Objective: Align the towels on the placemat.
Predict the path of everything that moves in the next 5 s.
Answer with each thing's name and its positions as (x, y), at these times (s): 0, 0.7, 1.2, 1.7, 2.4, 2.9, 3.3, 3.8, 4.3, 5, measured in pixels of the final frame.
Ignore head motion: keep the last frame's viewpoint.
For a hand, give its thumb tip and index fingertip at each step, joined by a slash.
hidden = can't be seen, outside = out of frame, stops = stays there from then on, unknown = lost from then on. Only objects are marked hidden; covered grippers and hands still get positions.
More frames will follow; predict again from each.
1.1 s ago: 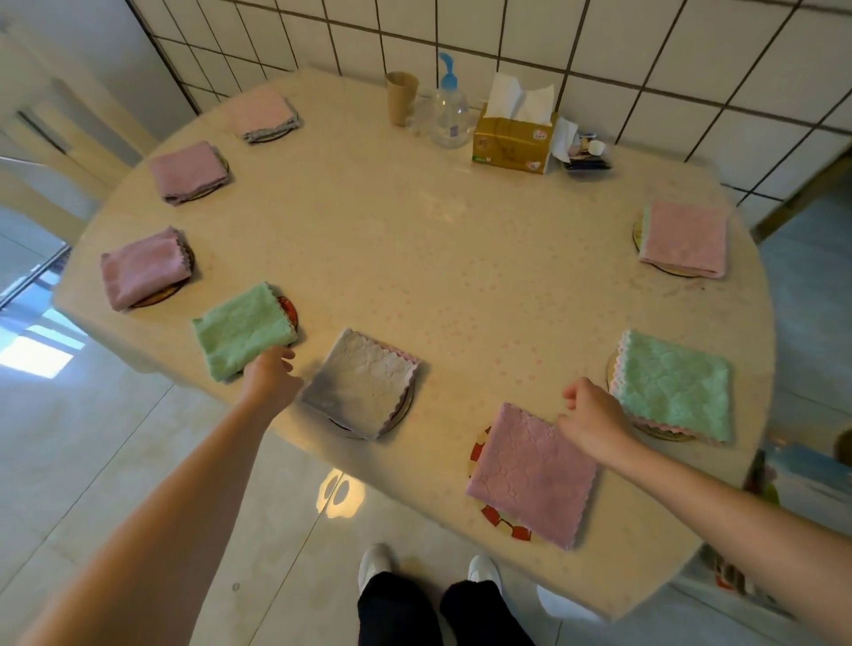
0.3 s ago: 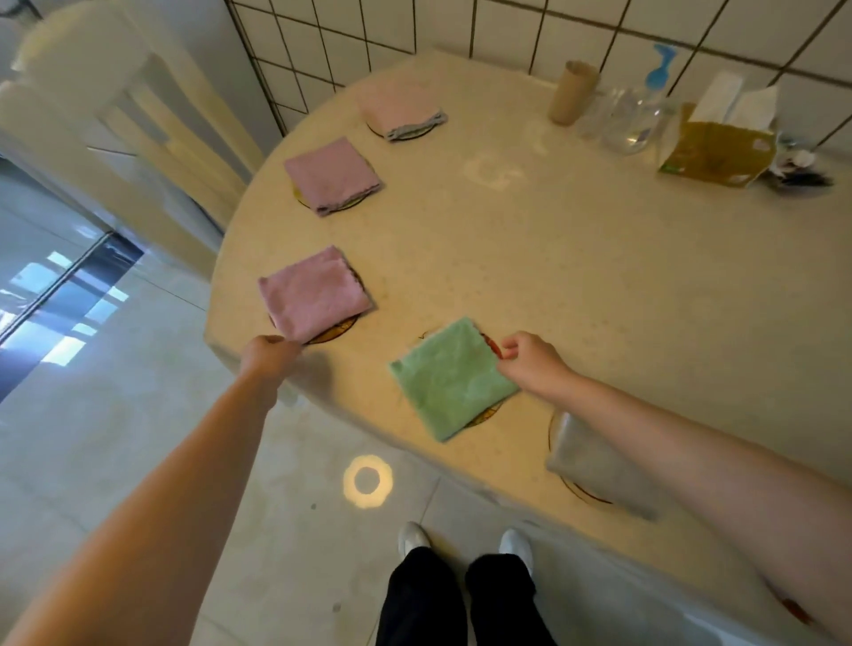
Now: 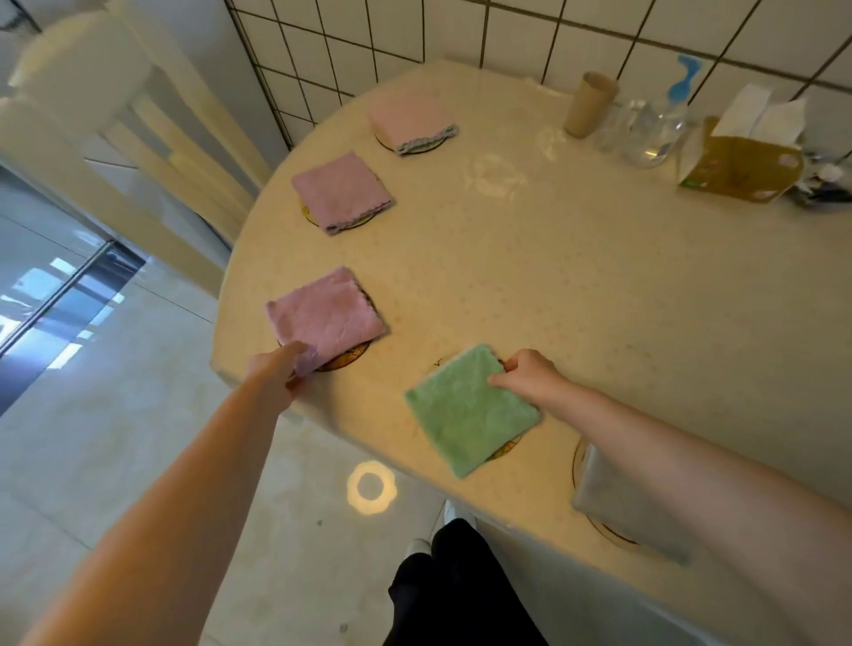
left hand: (312, 346)/(298, 353) (310, 319)/(311, 304) (285, 325)/(287, 314) (280, 322)/(275, 309) (266, 238)/(268, 231) (279, 161)/(286, 156) (345, 121)/(347, 120) (393, 123)/(386, 126) (397, 105)/(398, 91) (400, 113)/(398, 103)
right hand: (488, 380)/(501, 384) (508, 405)/(488, 392) (510, 425)/(498, 407) (512, 421)/(517, 416) (435, 268)/(434, 270) (360, 191)/(369, 194) (366, 175)/(377, 175) (346, 174)/(366, 177) (348, 183)/(353, 182) (361, 182)/(368, 180)

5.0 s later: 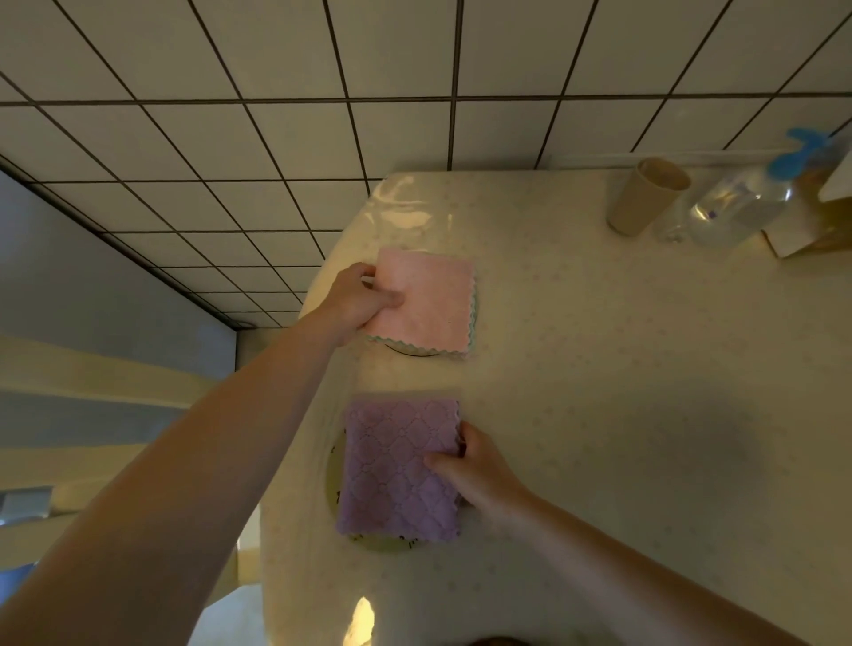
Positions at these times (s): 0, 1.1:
light pink folded towel: (423, 301) (415, 325)
left hand: (405, 299)/(387, 277) (351, 414)/(347, 384)
right hand: (425, 458)/(424, 438) (490, 517)/(493, 499)

